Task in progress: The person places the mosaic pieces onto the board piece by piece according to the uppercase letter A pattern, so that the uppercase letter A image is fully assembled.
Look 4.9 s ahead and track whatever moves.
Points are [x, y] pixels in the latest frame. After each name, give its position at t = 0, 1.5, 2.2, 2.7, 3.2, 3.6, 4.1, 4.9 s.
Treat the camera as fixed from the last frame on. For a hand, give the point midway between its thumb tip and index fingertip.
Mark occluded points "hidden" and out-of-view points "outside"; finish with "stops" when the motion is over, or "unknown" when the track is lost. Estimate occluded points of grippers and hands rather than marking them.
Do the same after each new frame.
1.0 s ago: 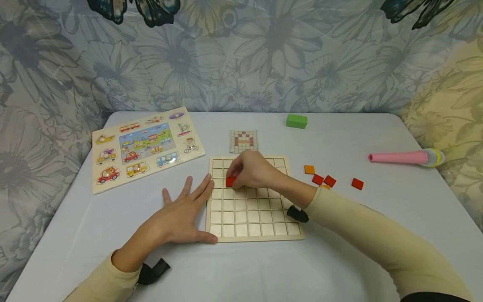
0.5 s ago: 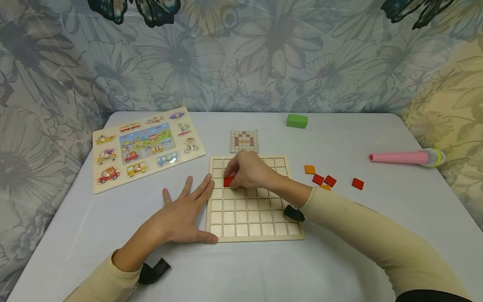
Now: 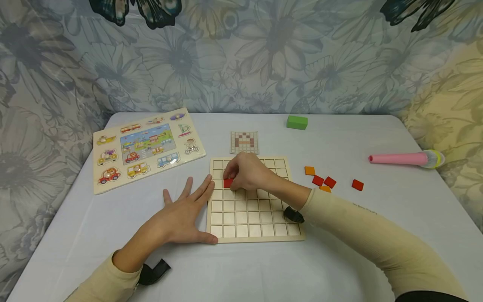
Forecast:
red square mosaic tile: hidden [302, 195] [301, 194] [302, 193] [303, 188] [298, 183] [286, 186] [276, 192]
right hand: [235, 186] [292, 185] [305, 194] [310, 196] [310, 191] [305, 187] [292, 188] [284, 193]

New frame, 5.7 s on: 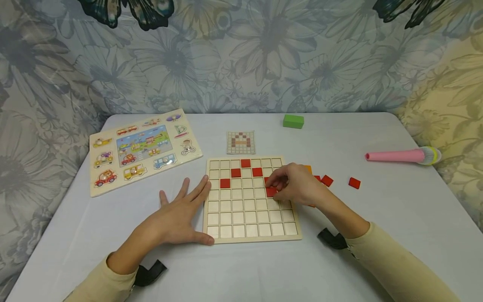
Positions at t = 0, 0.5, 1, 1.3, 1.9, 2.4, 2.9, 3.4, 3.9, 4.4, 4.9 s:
red square mosaic tile: [327, 180] [327, 180] [327, 180] [327, 181] [328, 179] [327, 178] [326, 178] [321, 174] [307, 173] [278, 180] [251, 187]
right hand: [279, 194] [296, 185] [329, 178] [334, 181] [335, 181] [335, 180] [332, 180] [327, 176] [312, 175] [283, 182] [257, 190]

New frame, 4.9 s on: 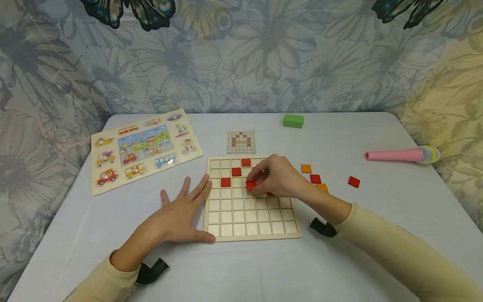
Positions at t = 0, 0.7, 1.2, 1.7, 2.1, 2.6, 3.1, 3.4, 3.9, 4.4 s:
red square mosaic tile: [251, 185] [229, 192] stops
right hand: [257, 189] [237, 196] [234, 196] [241, 192] [269, 184] [311, 178] [323, 178] [325, 178] [329, 177] [328, 176]

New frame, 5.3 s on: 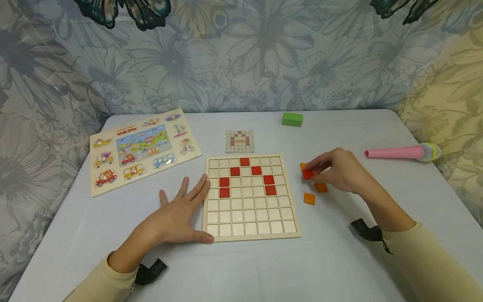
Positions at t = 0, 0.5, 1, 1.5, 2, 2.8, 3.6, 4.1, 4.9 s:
red square mosaic tile: [308, 174] [292, 185] [281, 194] [275, 198] [272, 200] stops
right hand: [315, 175] [300, 187] [289, 196] [284, 200] [281, 202] [284, 199] [341, 180] [360, 179] [361, 181]

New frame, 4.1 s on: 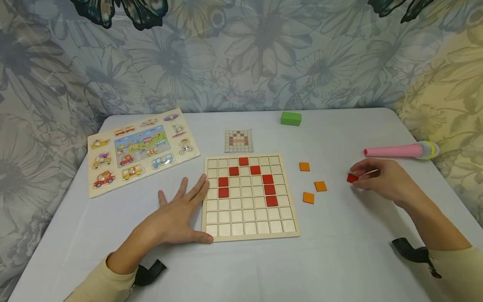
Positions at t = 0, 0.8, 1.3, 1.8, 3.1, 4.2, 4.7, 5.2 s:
red square mosaic tile: [352, 178] [352, 177] [348, 176] [337, 174] [278, 187] [231, 202] [225, 203] [223, 203]
right hand: [359, 178] [360, 180] [357, 177] [343, 176] [286, 190] [239, 205] [232, 205] [230, 205]

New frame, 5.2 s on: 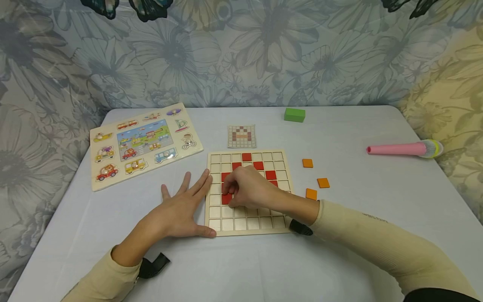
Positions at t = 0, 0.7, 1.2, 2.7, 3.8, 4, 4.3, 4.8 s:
orange square mosaic tile: [308, 163] [308, 163] [308, 163] [308, 165] [305, 165] [298, 166] [285, 170] [261, 179]
right hand: [234, 201] [254, 188] [290, 169] [314, 167] [310, 166] [304, 168] [291, 172] [269, 182]

